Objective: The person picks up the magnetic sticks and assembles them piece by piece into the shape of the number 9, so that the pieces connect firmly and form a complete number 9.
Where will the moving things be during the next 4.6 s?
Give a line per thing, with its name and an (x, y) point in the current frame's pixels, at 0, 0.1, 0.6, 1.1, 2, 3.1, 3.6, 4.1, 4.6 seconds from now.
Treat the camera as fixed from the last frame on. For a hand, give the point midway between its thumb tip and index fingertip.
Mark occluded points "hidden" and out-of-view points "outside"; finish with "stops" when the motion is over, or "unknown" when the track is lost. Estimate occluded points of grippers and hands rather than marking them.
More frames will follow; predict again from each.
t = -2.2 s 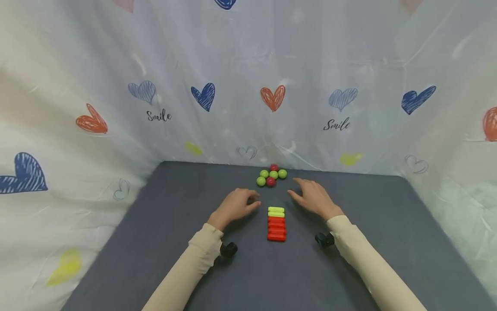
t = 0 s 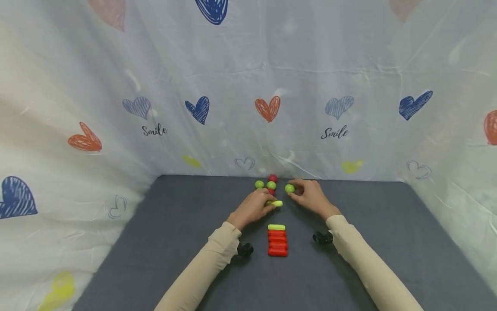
green magnetic ball: (290, 188) (290, 194) (291, 203) (290, 206) stops
green magnetic ball: (260, 192) (260, 192) (260, 192) (260, 192) (260, 195) (264, 207) stops
left hand: (275, 206) (275, 205) (278, 205) (279, 208) (261, 197) (264, 208) (264, 207) (275, 225) (274, 228)
right hand: (287, 190) (287, 196) (287, 206) (282, 208) stops

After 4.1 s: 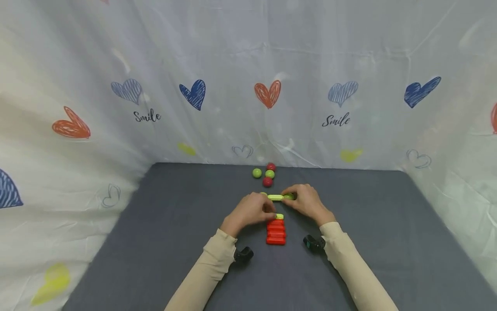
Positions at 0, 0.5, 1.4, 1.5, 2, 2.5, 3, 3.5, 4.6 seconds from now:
lime green magnetic stick: (277, 216) (273, 214) (260, 206) stops
red magnetic ball: (267, 182) (267, 182) (267, 182) (267, 182) (267, 182) (267, 182) (266, 182) (270, 181) (263, 215)
left hand: (273, 214) (272, 217) (259, 207) (260, 207) (260, 206) (261, 201) (263, 207) (264, 210) (262, 205)
right hand: (280, 199) (280, 198) (268, 196) (268, 197) (268, 196) (272, 190) (264, 183) (267, 184) (260, 217)

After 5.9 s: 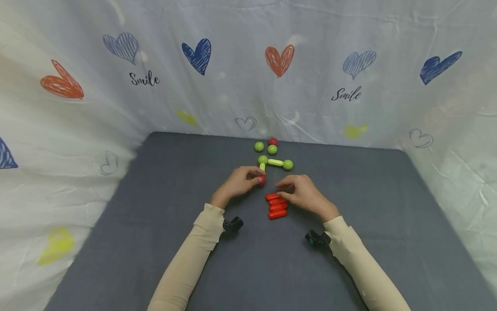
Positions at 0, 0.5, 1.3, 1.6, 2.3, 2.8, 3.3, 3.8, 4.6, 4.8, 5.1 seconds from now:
red magnetic stick: (273, 196) (272, 196) (272, 182) (273, 182) (272, 185) stops
red magnetic stick: (277, 201) (277, 201) (277, 201) (277, 201) (277, 201) (277, 201) (277, 201) (277, 201) (281, 202) (281, 201) (281, 178)
left hand: (262, 178) (263, 177) (263, 180) (265, 183) (264, 184) (264, 186) (264, 186) (263, 186) (282, 205) (282, 202) (283, 178)
right hand: (274, 191) (268, 197) (269, 184) (269, 185) (288, 166) (283, 165) stops

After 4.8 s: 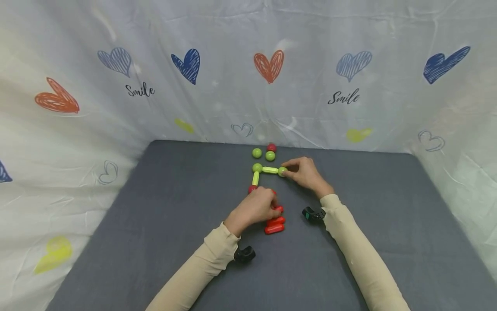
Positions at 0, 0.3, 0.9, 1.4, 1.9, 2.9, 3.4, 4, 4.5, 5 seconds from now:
red magnetic stick: (277, 210) (278, 186) stops
green magnetic ball: (270, 155) (270, 155) (270, 155) (270, 155) (270, 155) (270, 155) (269, 155) (281, 161) (285, 175) (283, 188)
left hand: (276, 211) (278, 186) (280, 183) (281, 182) (257, 166) (261, 170) (261, 170) (261, 171) (261, 173) (266, 193)
right hand: (280, 170) (280, 169) (280, 169) (280, 168) (280, 168) (275, 168) (265, 157) (277, 161) (280, 176) (280, 187)

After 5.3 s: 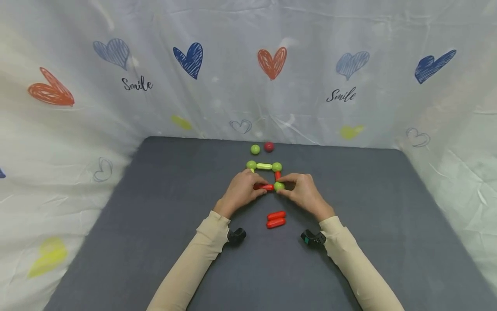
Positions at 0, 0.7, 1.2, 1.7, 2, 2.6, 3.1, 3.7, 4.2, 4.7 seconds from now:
red magnetic stick: (276, 216) (276, 216) (276, 216) (276, 216) (276, 216) (276, 216) (276, 216) (276, 216) (275, 216) (277, 203)
right hand: (275, 187) (279, 180) (276, 184) (274, 182) (274, 181) (273, 191) (272, 190) (275, 211) (272, 219) (275, 203)

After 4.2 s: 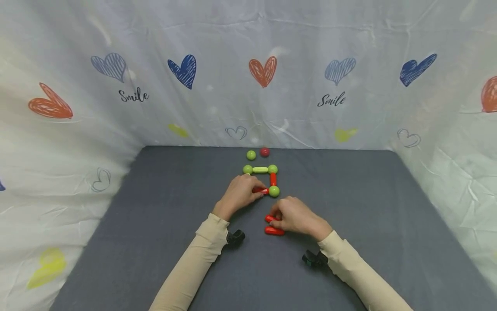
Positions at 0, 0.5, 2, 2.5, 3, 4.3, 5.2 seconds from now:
red magnetic stick: (273, 220) (274, 207) (274, 205) stops
green magnetic ball: (251, 155) (251, 155) (251, 155) (249, 156) (269, 211) (276, 216) (278, 216)
left hand: (264, 192) (264, 192) (253, 153) (249, 158) (268, 212) (275, 218) (270, 234)
right hand: (269, 222) (272, 207) (272, 204) (272, 204) (272, 203) (275, 215) (275, 218)

